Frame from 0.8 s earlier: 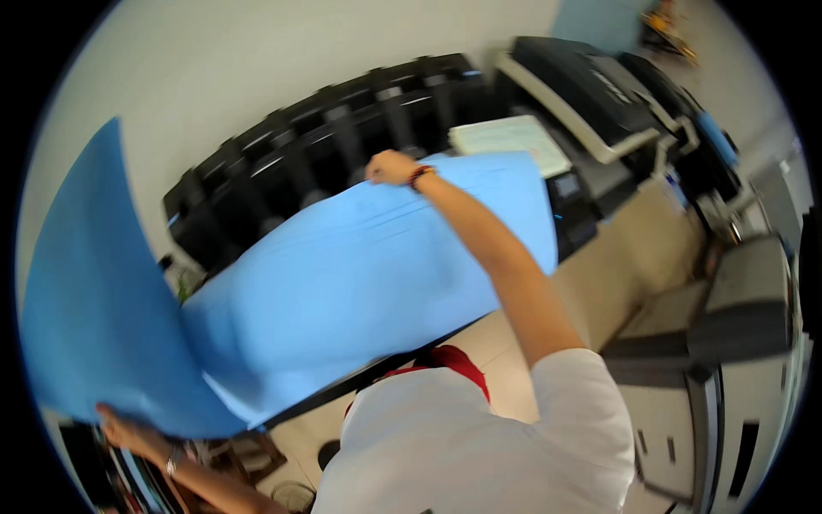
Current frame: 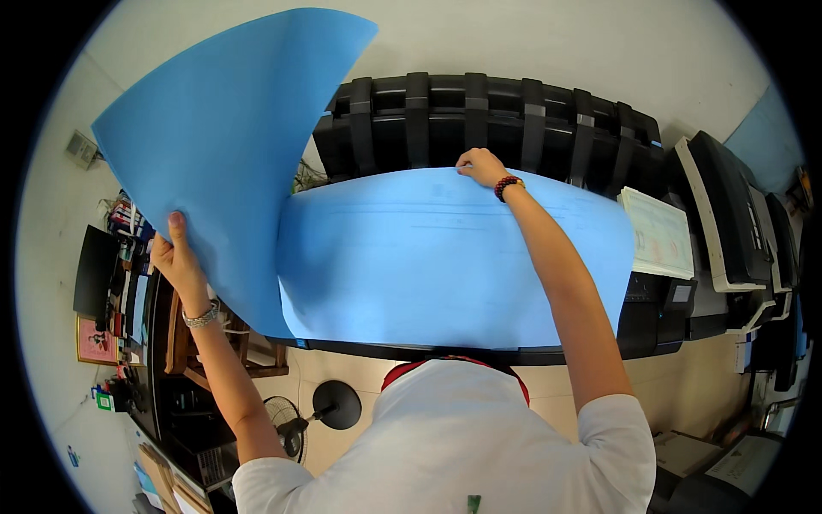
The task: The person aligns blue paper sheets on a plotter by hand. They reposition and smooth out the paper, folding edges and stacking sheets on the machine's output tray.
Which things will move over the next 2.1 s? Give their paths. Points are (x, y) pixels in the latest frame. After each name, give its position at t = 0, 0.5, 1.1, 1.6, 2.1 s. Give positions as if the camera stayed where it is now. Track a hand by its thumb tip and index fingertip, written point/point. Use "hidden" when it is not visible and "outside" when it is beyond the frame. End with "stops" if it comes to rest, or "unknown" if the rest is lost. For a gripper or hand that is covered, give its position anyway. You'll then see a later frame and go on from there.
large blue paper sheet: (372, 257) (422, 257) (474, 263) (480, 258) (472, 263)
left hand: (171, 217)/(186, 223) (292, 245)/(290, 257) (381, 270)/(380, 266) (424, 317)/(431, 310) (411, 329)/(417, 295)
right hand: (458, 171)/(457, 168) (435, 176)/(435, 176) (506, 197)/(514, 189) (491, 274)/(499, 248) (525, 275)/(524, 263)

